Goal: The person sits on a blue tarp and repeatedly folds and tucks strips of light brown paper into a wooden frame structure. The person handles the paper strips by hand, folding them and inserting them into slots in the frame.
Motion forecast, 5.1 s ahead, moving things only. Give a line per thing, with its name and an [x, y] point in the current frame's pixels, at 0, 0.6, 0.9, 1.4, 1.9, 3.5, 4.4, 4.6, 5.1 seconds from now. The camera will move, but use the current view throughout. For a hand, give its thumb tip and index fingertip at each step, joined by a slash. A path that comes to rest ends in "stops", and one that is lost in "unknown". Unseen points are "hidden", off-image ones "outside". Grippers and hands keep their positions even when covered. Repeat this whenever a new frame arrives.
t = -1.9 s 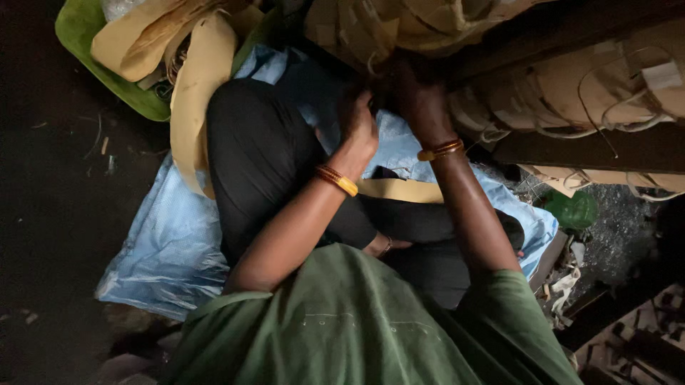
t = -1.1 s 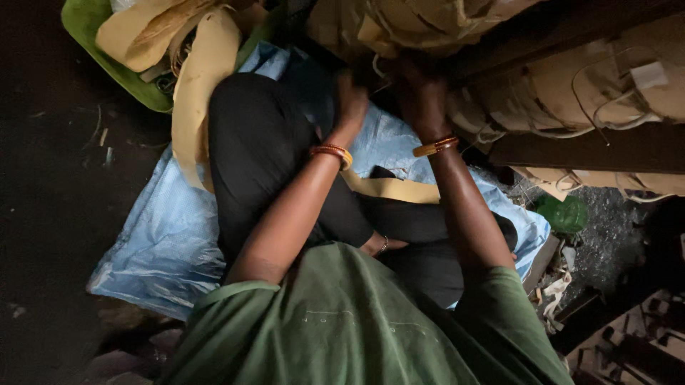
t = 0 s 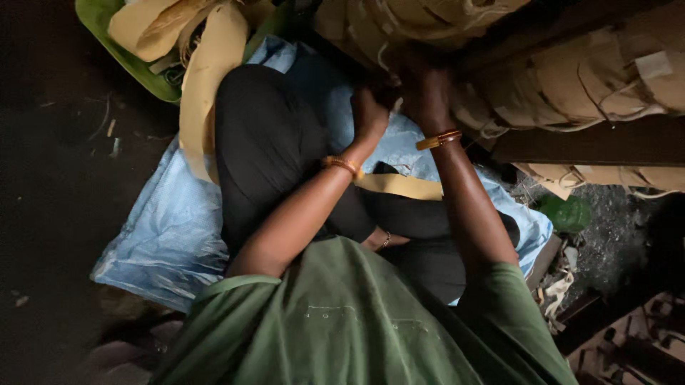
narrow folded brown paper strip: [397, 104] [387, 125] [385, 88] hidden hidden hidden [372, 116] [374, 118] [376, 75]
left hand: [398, 87]/[394, 79] [390, 89]/[392, 90] [381, 73]/[388, 74] [382, 58]/[378, 38] [378, 61]/[374, 46] [397, 79]/[399, 78] [382, 91]/[377, 76] [387, 101]/[384, 101] [378, 61]/[388, 67]
right hand: [398, 72]/[395, 58] [397, 89]/[392, 68] [399, 84]/[396, 63] [411, 62]/[410, 56] [393, 80]/[388, 63] [404, 69]/[404, 64] [398, 79]/[396, 71] [399, 80]/[398, 66] [396, 88]/[395, 68]

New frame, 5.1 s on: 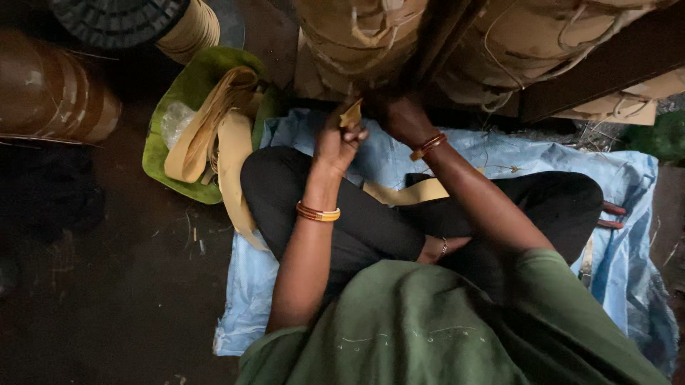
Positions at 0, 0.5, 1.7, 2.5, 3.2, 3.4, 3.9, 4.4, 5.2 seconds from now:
narrow folded brown paper strip: [351, 112] hidden [349, 130] [347, 122] [346, 115] [351, 106] hidden hidden hidden
left hand: [344, 103]/[355, 103] [350, 94]/[346, 80] [355, 104]/[360, 109] [355, 89]/[350, 81] [351, 98]/[347, 95] [358, 94]/[358, 95] [358, 89]/[356, 80] [344, 95]/[349, 82] [355, 81]/[342, 74]
right hand: [376, 113]/[367, 98] [368, 106]/[370, 90] [379, 113]/[362, 87] [365, 113]/[363, 96] [368, 119]/[362, 93] [361, 115]/[359, 92] [373, 106]/[377, 87] [349, 110]/[349, 111] [358, 114]/[357, 91]

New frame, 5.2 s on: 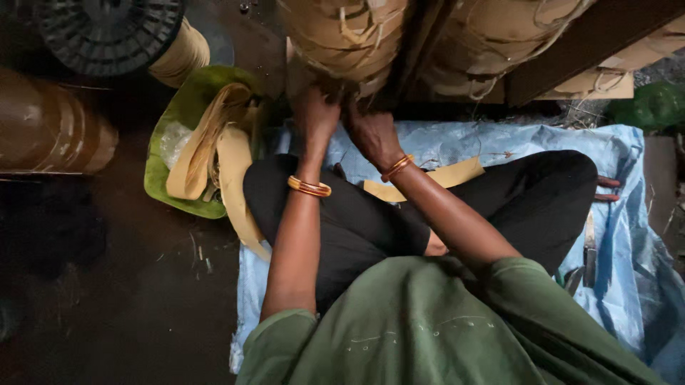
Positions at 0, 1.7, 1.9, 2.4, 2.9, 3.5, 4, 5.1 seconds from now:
left hand: [346, 81]/[332, 77] [358, 99]/[360, 84] [357, 104]/[344, 84] [344, 94]/[344, 84] [336, 92]/[339, 76] [338, 96]/[336, 79] [334, 98]/[337, 97] [335, 106]/[334, 98]

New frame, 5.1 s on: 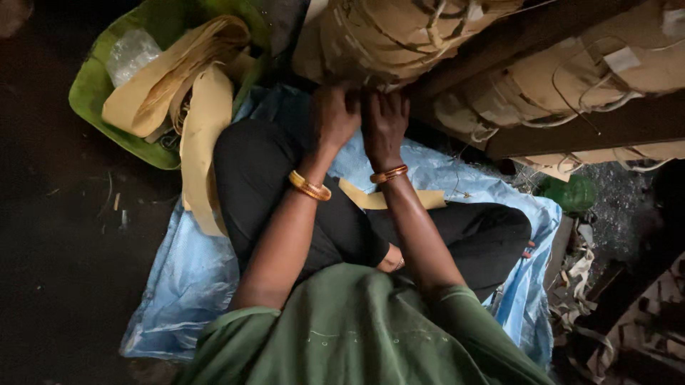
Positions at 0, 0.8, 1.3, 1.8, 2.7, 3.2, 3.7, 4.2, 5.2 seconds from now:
long light brown paper strip: [420, 199] [420, 199] [420, 199] [420, 199] [420, 199] [420, 199] [420, 196] [466, 215] [483, 231]
left hand: [356, 96]/[357, 87] [365, 93]/[369, 84] [365, 92]/[365, 87] [363, 97]/[362, 92] [319, 79]/[303, 77] [418, 156]/[421, 152] [425, 202]/[426, 191] [447, 208]/[434, 201] [471, 209]/[455, 211]
right hand: [365, 107]/[364, 95] [378, 104]/[380, 89] [370, 113]/[375, 90] [376, 110]/[367, 102] [370, 107]/[369, 97] [431, 192]/[440, 182] [451, 198]/[453, 191] [517, 223]/[520, 217] [527, 247]/[525, 246]

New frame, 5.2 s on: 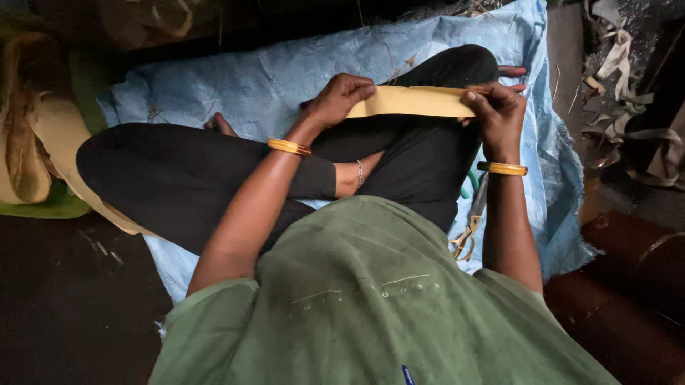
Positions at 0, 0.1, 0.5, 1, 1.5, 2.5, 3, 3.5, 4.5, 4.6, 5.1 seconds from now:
long light brown paper strip: [417, 101] [419, 97] [444, 97] [469, 99] [480, 105] [487, 109] [460, 95] [425, 100] [355, 69] [344, 106] [318, 112]
short light brown paper scrap: hidden [353, 102] [346, 102] [326, 83] stops
left hand: [379, 86]/[369, 98] [371, 77]/[364, 89] [349, 75]/[358, 63] [417, 75]/[418, 58] [439, 91]/[451, 85] [443, 103]/[448, 101] [414, 113]/[421, 110] [384, 110]/[393, 112] [344, 66]/[348, 51] [344, 65]/[345, 44] [324, 72]/[324, 40]
right hand: [469, 93]/[468, 92] [475, 93]/[472, 91] [492, 100]/[489, 98] [506, 105]/[502, 103] [516, 123]/[516, 116] [508, 116]/[514, 109] unknown

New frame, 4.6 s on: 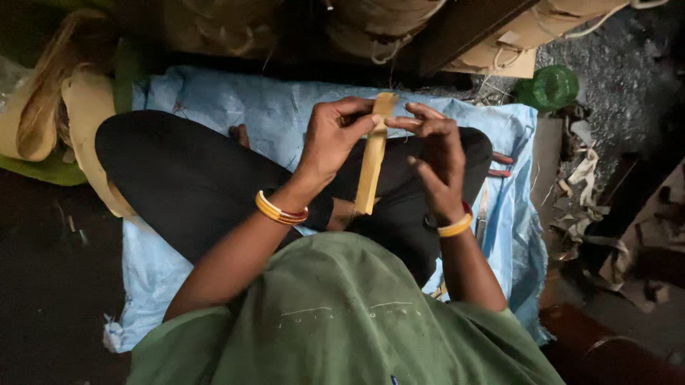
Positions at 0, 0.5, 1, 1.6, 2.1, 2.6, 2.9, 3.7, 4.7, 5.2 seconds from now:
long light brown paper strip: [374, 153] [356, 152] [384, 133] [405, 97] [398, 88] [390, 87] [399, 81] [400, 55] [375, 47] [363, 43]
left hand: [377, 119]/[382, 103] [359, 120]/[366, 96] [383, 109]/[381, 85] [383, 58]/[385, 52] [389, 45]/[388, 34] [390, 47]/[384, 39] [396, 50]/[394, 36] [386, 70]/[393, 57] [375, 79]/[373, 58] [379, 65]/[363, 54]
right hand: [411, 158]/[423, 131] [386, 122]/[381, 116] [390, 107]/[386, 106] [408, 77]/[404, 68] [394, 65]/[385, 59] [383, 72]/[379, 62] [389, 71]/[383, 67] [412, 58]/[402, 63] [410, 78]/[406, 68] [416, 69]/[412, 56]

